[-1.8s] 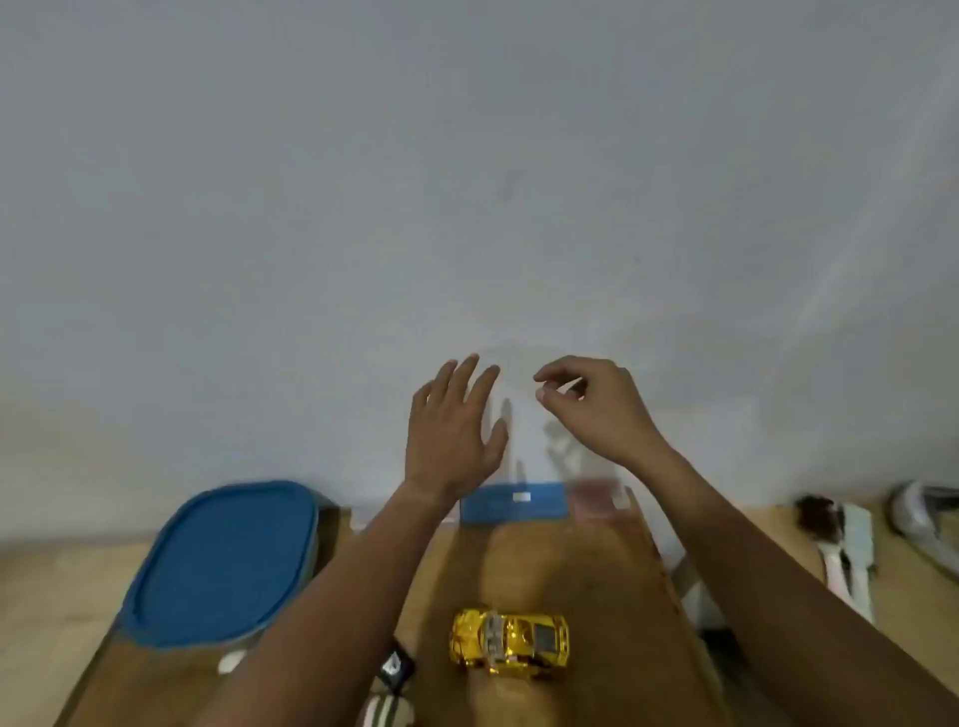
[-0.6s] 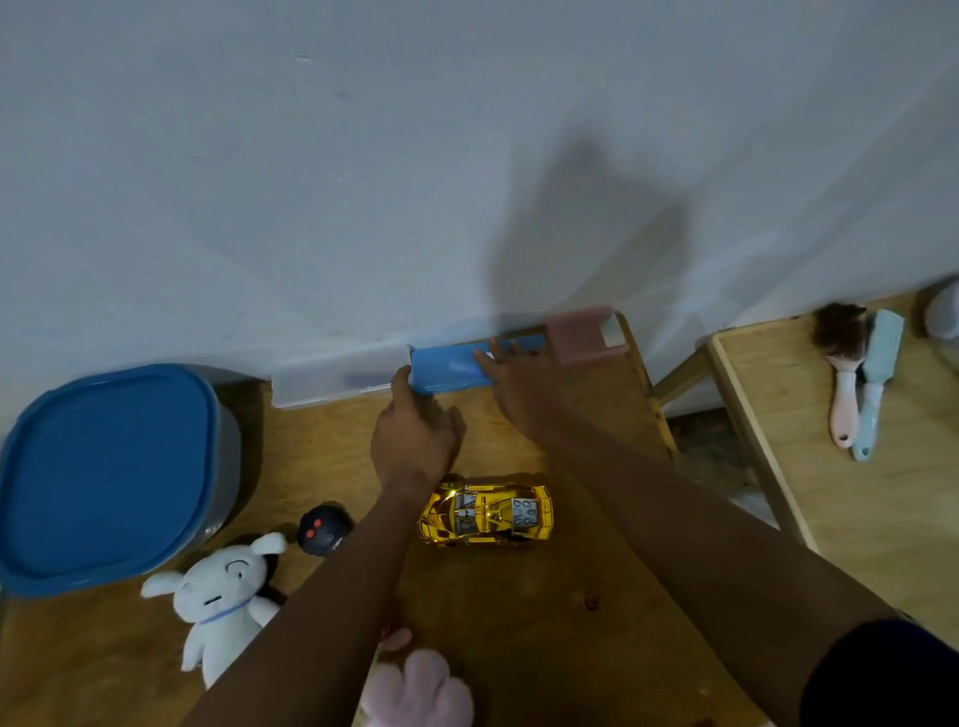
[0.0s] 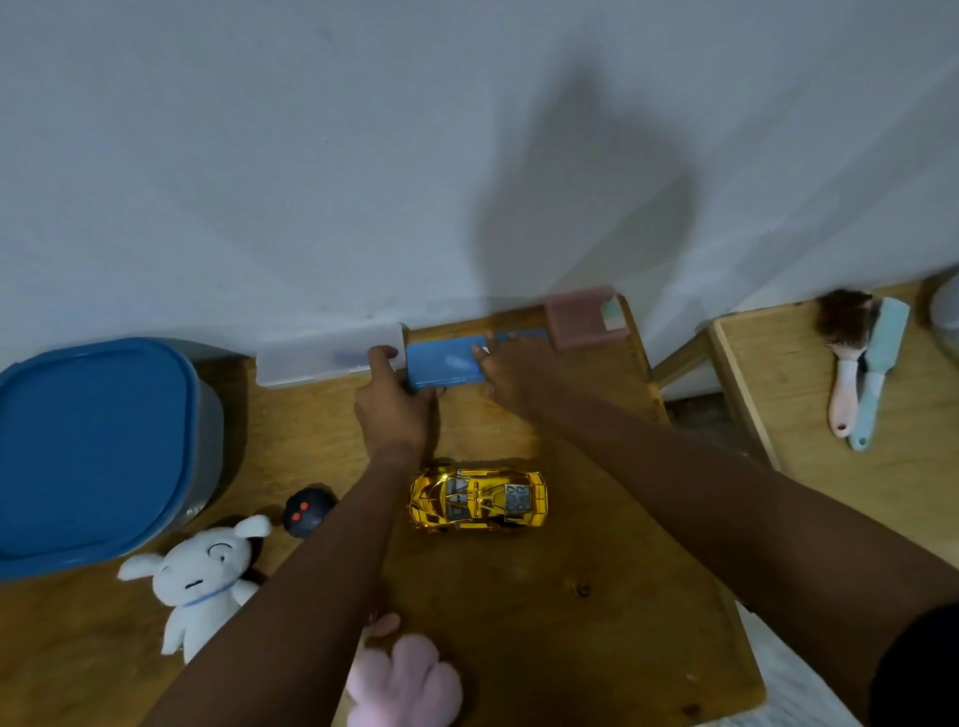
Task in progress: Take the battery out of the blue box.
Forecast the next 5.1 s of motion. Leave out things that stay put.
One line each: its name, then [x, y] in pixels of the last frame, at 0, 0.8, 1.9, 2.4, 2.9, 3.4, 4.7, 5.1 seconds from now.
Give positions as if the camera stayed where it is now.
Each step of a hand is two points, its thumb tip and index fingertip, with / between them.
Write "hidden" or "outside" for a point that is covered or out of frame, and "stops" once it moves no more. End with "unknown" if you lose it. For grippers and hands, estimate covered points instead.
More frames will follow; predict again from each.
blue plastic pencil box: [468, 360] [467, 344] [470, 345] [465, 343] [464, 337] [477, 337] [482, 340] [478, 352]
bunch of blue and white batteries: hidden [472, 362] [472, 362] [460, 347] [448, 357] [516, 379] [524, 394] [524, 394]
left hand: [440, 388]/[395, 354] [430, 387]/[420, 383] [430, 387]/[425, 386] [427, 385]/[420, 381] [423, 385]/[420, 381] [429, 378]/[420, 372] [450, 395]/[423, 362] [440, 383]/[405, 358]
right hand: [493, 368]/[484, 347] [494, 335]/[502, 337] [517, 351]/[502, 350] [470, 349]/[485, 360] [466, 353]/[465, 356] [513, 387]/[521, 397] [533, 364]/[537, 344] [532, 328]/[536, 314]

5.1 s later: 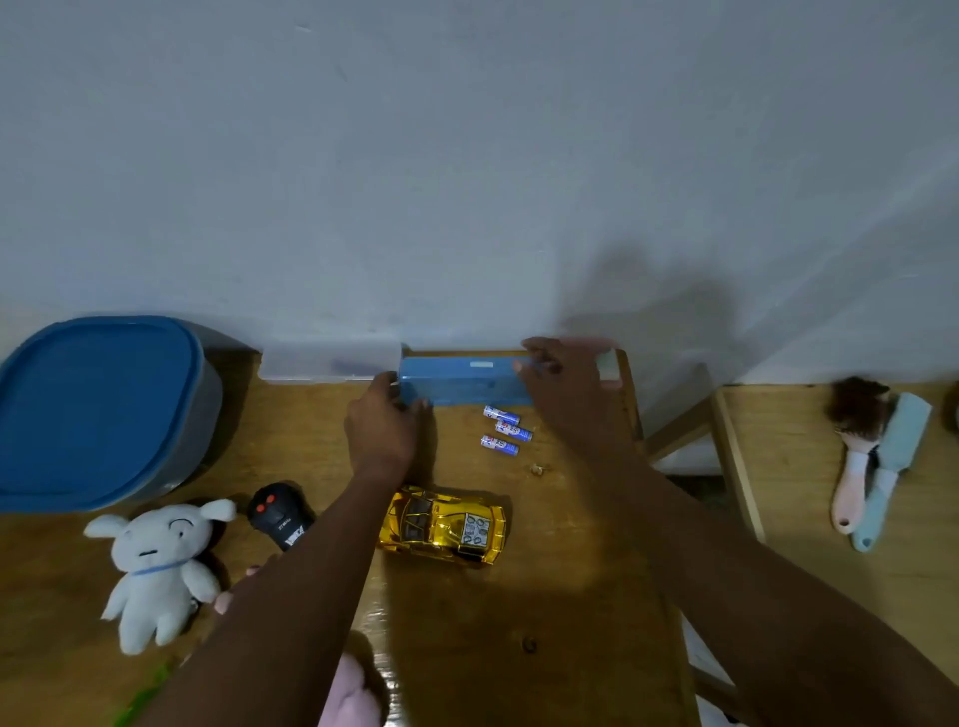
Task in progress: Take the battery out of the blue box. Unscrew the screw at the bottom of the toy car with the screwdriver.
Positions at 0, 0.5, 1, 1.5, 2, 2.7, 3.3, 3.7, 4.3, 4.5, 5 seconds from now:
clear plastic pencil box: [330, 360] [330, 360] [330, 360] [300, 361] [323, 381] [320, 379] [312, 380] stops
gold toy car: [444, 526] [444, 526] [444, 526] [444, 526] [444, 526] [444, 526] [444, 526] [444, 526] [453, 523] [443, 532] [416, 550]
black-handled screwdriver: hidden hidden hidden hidden hidden [333, 388] [320, 390] [346, 387] [515, 513] [512, 541] [464, 565]
left hand: [424, 403]/[397, 373] [436, 397]/[414, 370] [328, 393]/[291, 355] [305, 395]/[255, 348] [300, 403]/[242, 358] [293, 413]/[277, 391] [254, 410]/[264, 408] [310, 438]/[279, 401] [469, 514]/[388, 531] [485, 533]/[387, 531] [402, 579]/[429, 542]
right hand: [519, 362]/[527, 350] [531, 391]/[524, 371] [411, 392]/[413, 367] [337, 399]/[344, 374] [360, 435]/[365, 401] [322, 337]/[318, 318] [325, 391]/[343, 385] [350, 394]/[357, 385] [512, 530]/[517, 528] [512, 556]/[517, 551] [485, 568]/[470, 549]

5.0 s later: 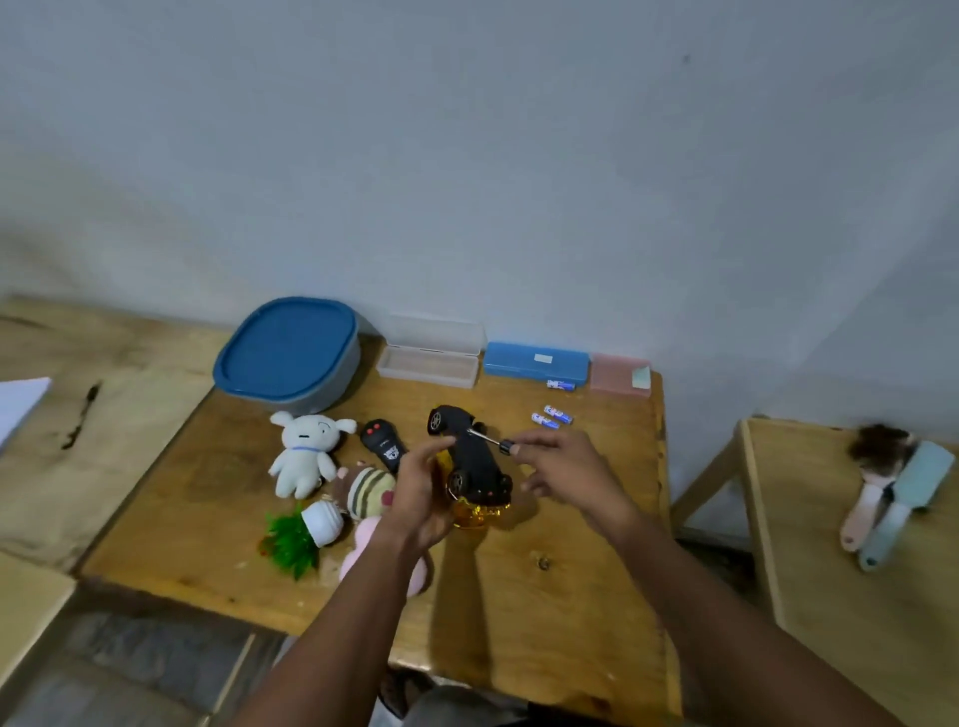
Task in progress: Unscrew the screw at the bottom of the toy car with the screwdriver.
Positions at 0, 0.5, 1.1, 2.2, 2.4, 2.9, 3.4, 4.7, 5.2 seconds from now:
gold toy car: [470, 465] [464, 445] [458, 415] [468, 399] [468, 399] [467, 398] [475, 413] [448, 420] [452, 425]
black-handled screwdriver: [502, 444] [506, 412] [503, 388] [511, 370] [510, 370] [509, 369] [505, 374] [464, 375] [475, 383]
black battery cover: [474, 462] [464, 443] [459, 416] [470, 398] [470, 397] [471, 398] [476, 413] [446, 421] [452, 427]
left hand: [462, 444]/[482, 442] [455, 418]/[475, 422] [450, 387]/[461, 392] [460, 370]/[470, 373] [458, 369]/[471, 373] [463, 370]/[472, 369] [466, 385]/[477, 386] [435, 392]/[450, 397] [439, 398]/[457, 401]
right hand: [515, 449]/[508, 440] [506, 405]/[505, 404] [509, 381]/[505, 386] [518, 361]/[514, 367] [516, 363]/[510, 365] [516, 357]/[513, 366] [516, 377]/[493, 375] [459, 338]/[461, 320] [480, 349]/[464, 325]

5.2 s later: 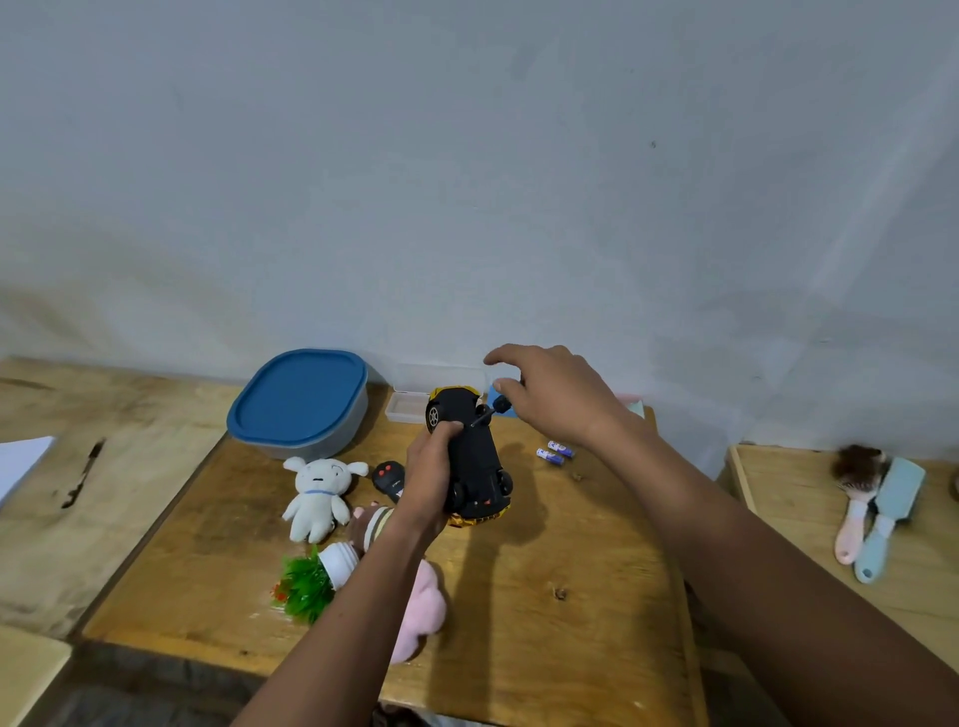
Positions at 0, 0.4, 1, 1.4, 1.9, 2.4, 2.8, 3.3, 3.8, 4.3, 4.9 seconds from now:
gold toy car: [469, 456] [476, 454] [474, 444] [474, 443] [477, 444] [474, 445] [470, 446] [477, 461] [481, 478] [499, 521] [512, 547]
black-handled screwdriver: [498, 406] [503, 406] [504, 393] [508, 390] [509, 390] [507, 391] [503, 402] [509, 413] [504, 437] [602, 517] [622, 543]
black battery cover: [472, 454] [479, 452] [477, 442] [477, 441] [480, 443] [475, 442] [472, 443] [478, 458] [482, 475] [502, 520] [515, 545]
left hand: [462, 425]/[474, 431] [467, 426]/[477, 427] [465, 415]/[477, 419] [464, 413]/[477, 414] [469, 418]/[480, 421] [464, 417]/[478, 423] [458, 419]/[477, 426] [468, 432]/[487, 439] [477, 447]/[488, 450] [495, 491]/[502, 500] [511, 516]/[524, 525]
right hand: [501, 376]/[485, 357] [499, 368]/[502, 374] [504, 353]/[495, 346] [497, 382]/[488, 347] [506, 389]/[487, 355] [509, 391]/[489, 366] [517, 400]/[495, 389] [507, 428]/[504, 422] [491, 443]/[488, 446] [593, 527]/[596, 546] [609, 551]/[619, 541]

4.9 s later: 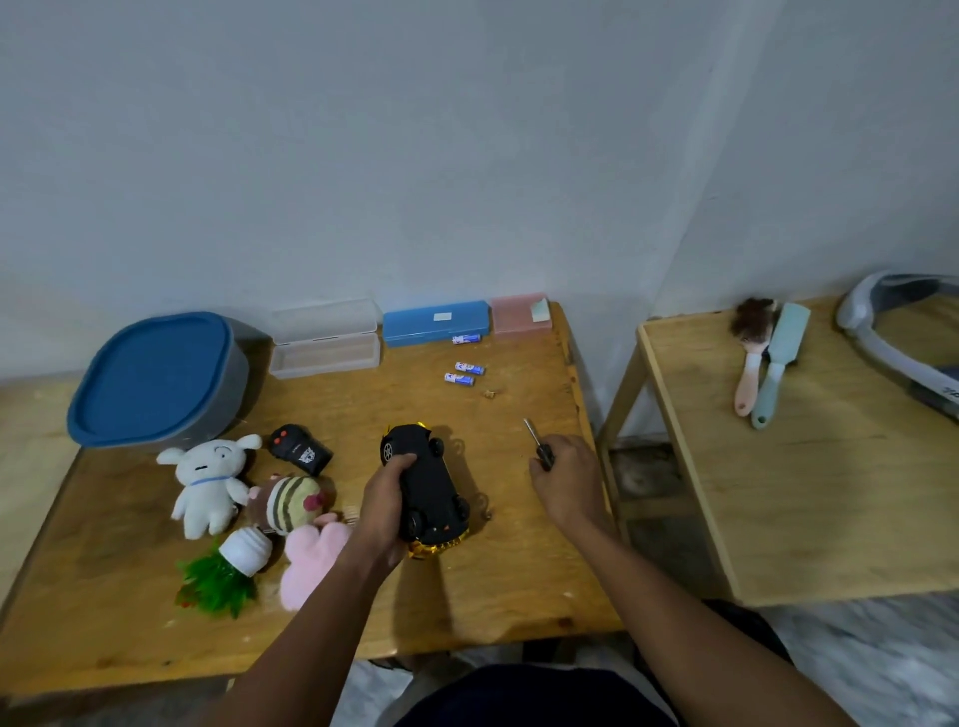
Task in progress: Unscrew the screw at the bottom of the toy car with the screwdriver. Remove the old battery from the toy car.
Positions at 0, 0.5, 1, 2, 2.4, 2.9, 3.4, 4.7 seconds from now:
gold toy car: [424, 489] [436, 493] [426, 489] [359, 465] [370, 483] [394, 489] [407, 492] [410, 471]
black battery cover: [427, 486] [437, 490] [427, 480] [431, 442] [447, 471] [472, 475] hidden hidden
blue and white AA battery: hidden hidden hidden [351, 448] [364, 469] [388, 475] [401, 478] [404, 455]
blue and white AA battery: hidden hidden hidden [356, 458] [368, 479] [392, 486] [405, 489] [408, 469]
blue and white AA battery: hidden hidden hidden [362, 467] [374, 490] [398, 498] [411, 501] [416, 481]
left hand: [417, 459]/[434, 462] [419, 467]/[450, 462] [403, 464]/[434, 454] [341, 442]/[368, 439] [358, 459]/[383, 463] [381, 465]/[407, 467] [386, 469]/[415, 466] [387, 448]/[414, 442]
right hand: [527, 462]/[537, 449] [528, 462]/[542, 438] [424, 464]/[422, 434] [445, 437]/[428, 424] [458, 462]/[457, 452] [493, 480]/[481, 477] [431, 468]/[422, 466] [413, 457]/[416, 443]

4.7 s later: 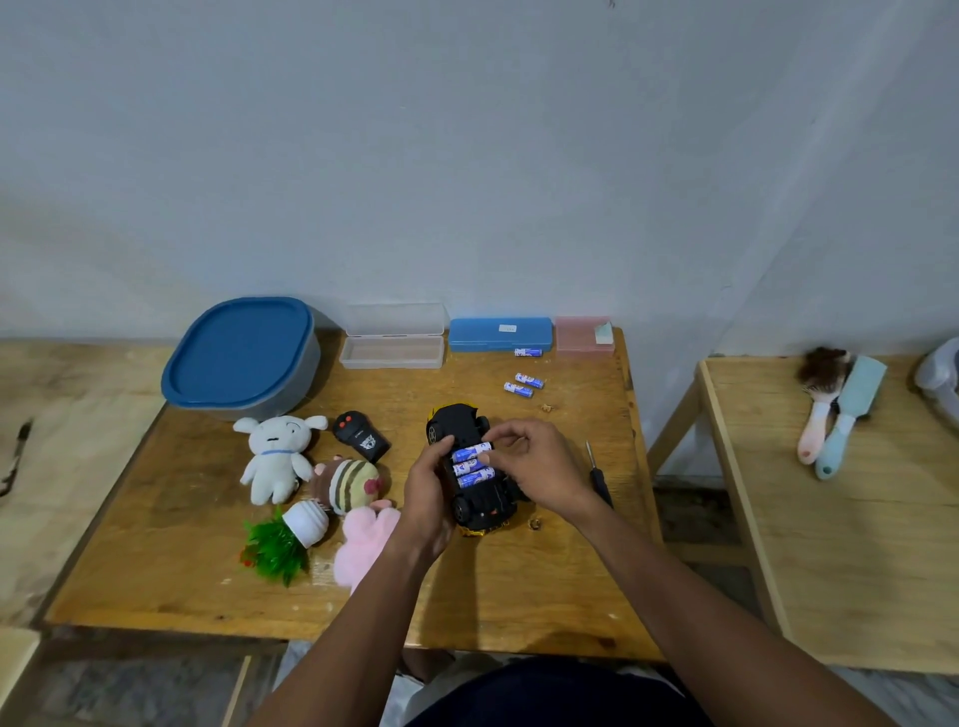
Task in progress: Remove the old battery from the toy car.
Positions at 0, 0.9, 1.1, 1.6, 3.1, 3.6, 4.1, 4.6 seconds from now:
gold toy car: [472, 468] [464, 464] [466, 465] [465, 464] [464, 457] stops
blue and white AA battery: [472, 451] [482, 457] [482, 456] [484, 457] hidden [522, 441] [508, 444] [509, 451]
blue and white AA battery: [477, 478] hidden hidden hidden [469, 465] stops
left hand: [455, 442]/[477, 441] [453, 439]/[464, 429] [457, 441]/[468, 428] [457, 438]/[471, 433] [444, 431]/[467, 426] [440, 430]/[461, 428] [453, 432]/[457, 417] [442, 434]/[457, 425]
right hand: [480, 454]/[484, 441] [457, 460]/[456, 448] [460, 465]/[455, 454] [459, 461]/[456, 460] [502, 444]/[493, 441] [497, 446]/[477, 441] [477, 451]/[472, 443] [474, 469]/[471, 455]

